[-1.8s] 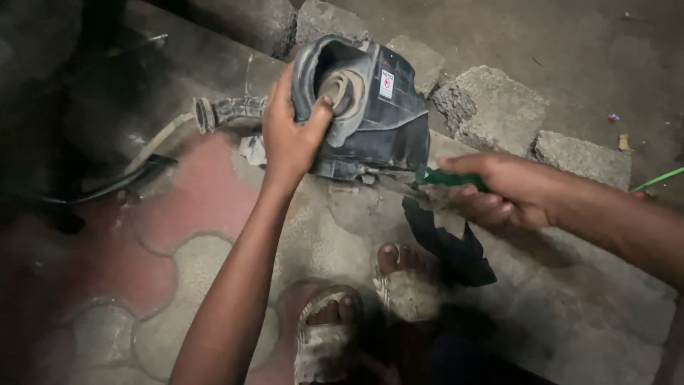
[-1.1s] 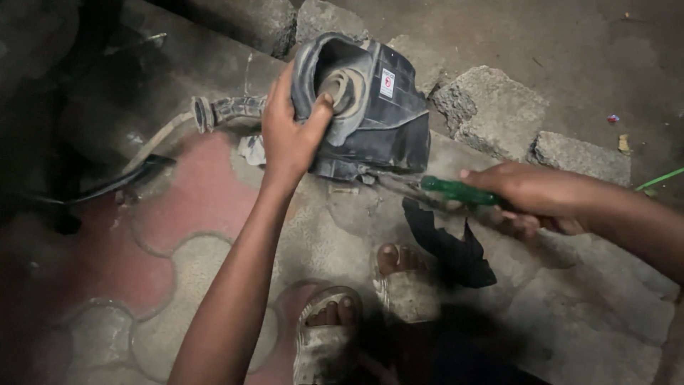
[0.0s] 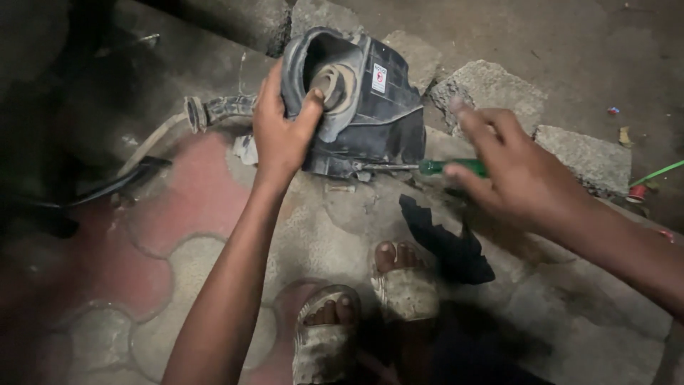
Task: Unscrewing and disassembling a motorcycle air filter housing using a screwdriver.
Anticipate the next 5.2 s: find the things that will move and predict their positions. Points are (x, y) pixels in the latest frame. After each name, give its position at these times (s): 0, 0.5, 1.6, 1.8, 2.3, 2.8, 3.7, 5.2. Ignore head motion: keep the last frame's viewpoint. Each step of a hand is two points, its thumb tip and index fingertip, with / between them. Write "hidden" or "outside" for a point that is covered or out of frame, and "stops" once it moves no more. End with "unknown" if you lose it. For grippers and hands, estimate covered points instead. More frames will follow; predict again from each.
green-handled screwdriver: (431, 167) (429, 167) (432, 178) (430, 178) (448, 239) (467, 232) stops
right hand: (448, 176)/(451, 106) (473, 173)/(426, 151) (466, 183)/(445, 146) (439, 186)/(450, 188) (447, 254)/(453, 232) (360, 162)/(360, 167) (348, 165)/(356, 166) (357, 167)/(359, 166)

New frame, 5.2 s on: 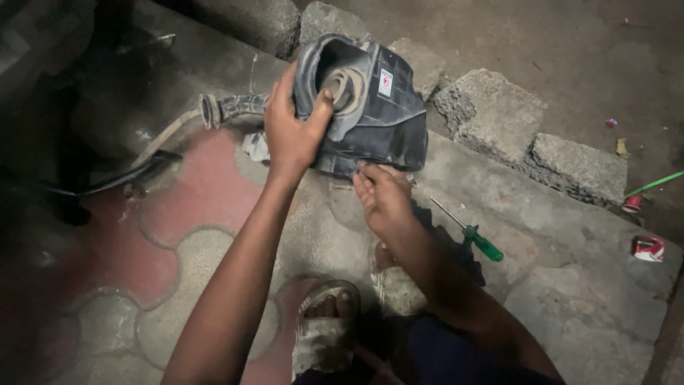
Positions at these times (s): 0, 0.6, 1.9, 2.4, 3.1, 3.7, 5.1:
dusty black plastic air filter housing: (361, 107) (364, 109) (210, 121) (223, 186) (288, 204) (298, 205) (304, 202)
green-handled screwdriver: (470, 232) (470, 232) (482, 232) (442, 239) (422, 207) (410, 208) (417, 241)
left hand: (325, 94)/(302, 61) (328, 92)/(298, 56) (123, 140)/(111, 136) (102, 225)/(77, 201) (230, 300)/(213, 284) (348, 250)/(356, 179) (348, 245)/(338, 170)
right hand: (365, 166)/(367, 166) (390, 228)/(386, 220) (476, 246)/(482, 232) (427, 218)/(417, 211) (392, 180)/(387, 179) (365, 206)/(372, 187) (406, 263)/(408, 237)

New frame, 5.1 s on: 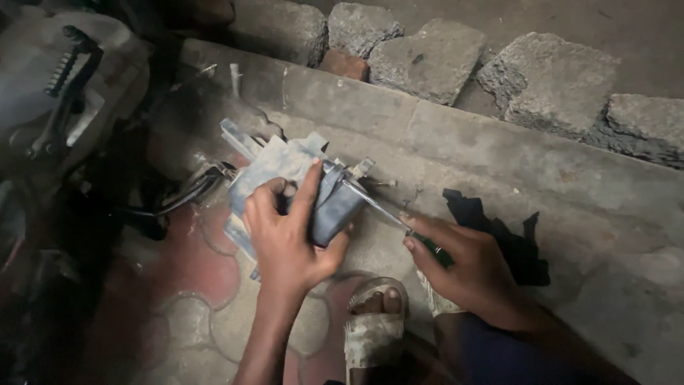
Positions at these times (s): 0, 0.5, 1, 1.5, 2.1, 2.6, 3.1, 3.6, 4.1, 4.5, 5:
green-handled screwdriver: (406, 227) (411, 220) (412, 222) (409, 217) (410, 215) (412, 227) (415, 229) (416, 222) (431, 211) (414, 236) (412, 230)
left hand: (344, 236)/(318, 166) (348, 232)/(322, 171) (350, 229)/(326, 170) (342, 234)/(328, 174) (344, 233)/(327, 175) (347, 229)/(330, 176) (340, 232)/(318, 179) (339, 230)/(317, 179) (343, 224)/(323, 174) (348, 222)/(331, 170) (360, 218)/(333, 165)
right hand: (409, 248)/(409, 221) (421, 237)/(416, 215) (424, 236)/(408, 220) (415, 244)/(412, 209) (413, 239)/(407, 215) (434, 231)/(412, 235) (439, 219)/(414, 232) (429, 231)/(421, 233) (431, 231)/(434, 205) (415, 242)/(406, 227) (401, 244)/(402, 209)

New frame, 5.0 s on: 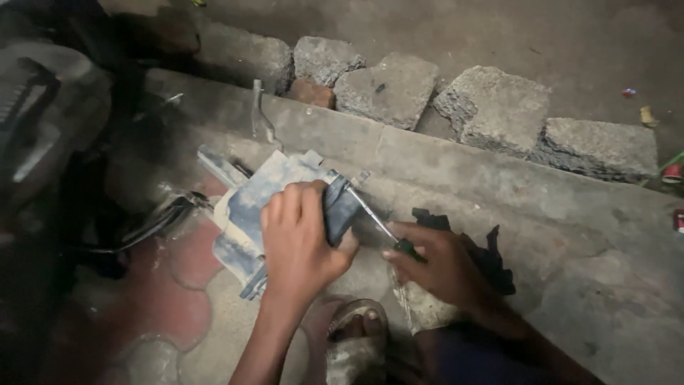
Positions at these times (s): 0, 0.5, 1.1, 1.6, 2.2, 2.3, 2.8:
green-handled screwdriver: (398, 242) (389, 232) (399, 252) (398, 253) (393, 252) (398, 252) (387, 256)
left hand: (350, 232)/(323, 182) (343, 255)/(375, 217) (347, 232)/(364, 203) stops
right hand: (389, 256)/(387, 223) (388, 262)/(379, 224) (414, 260)/(403, 235) (425, 252)/(408, 253) (418, 266)/(402, 255) (417, 270)/(396, 257) (419, 271)/(406, 251)

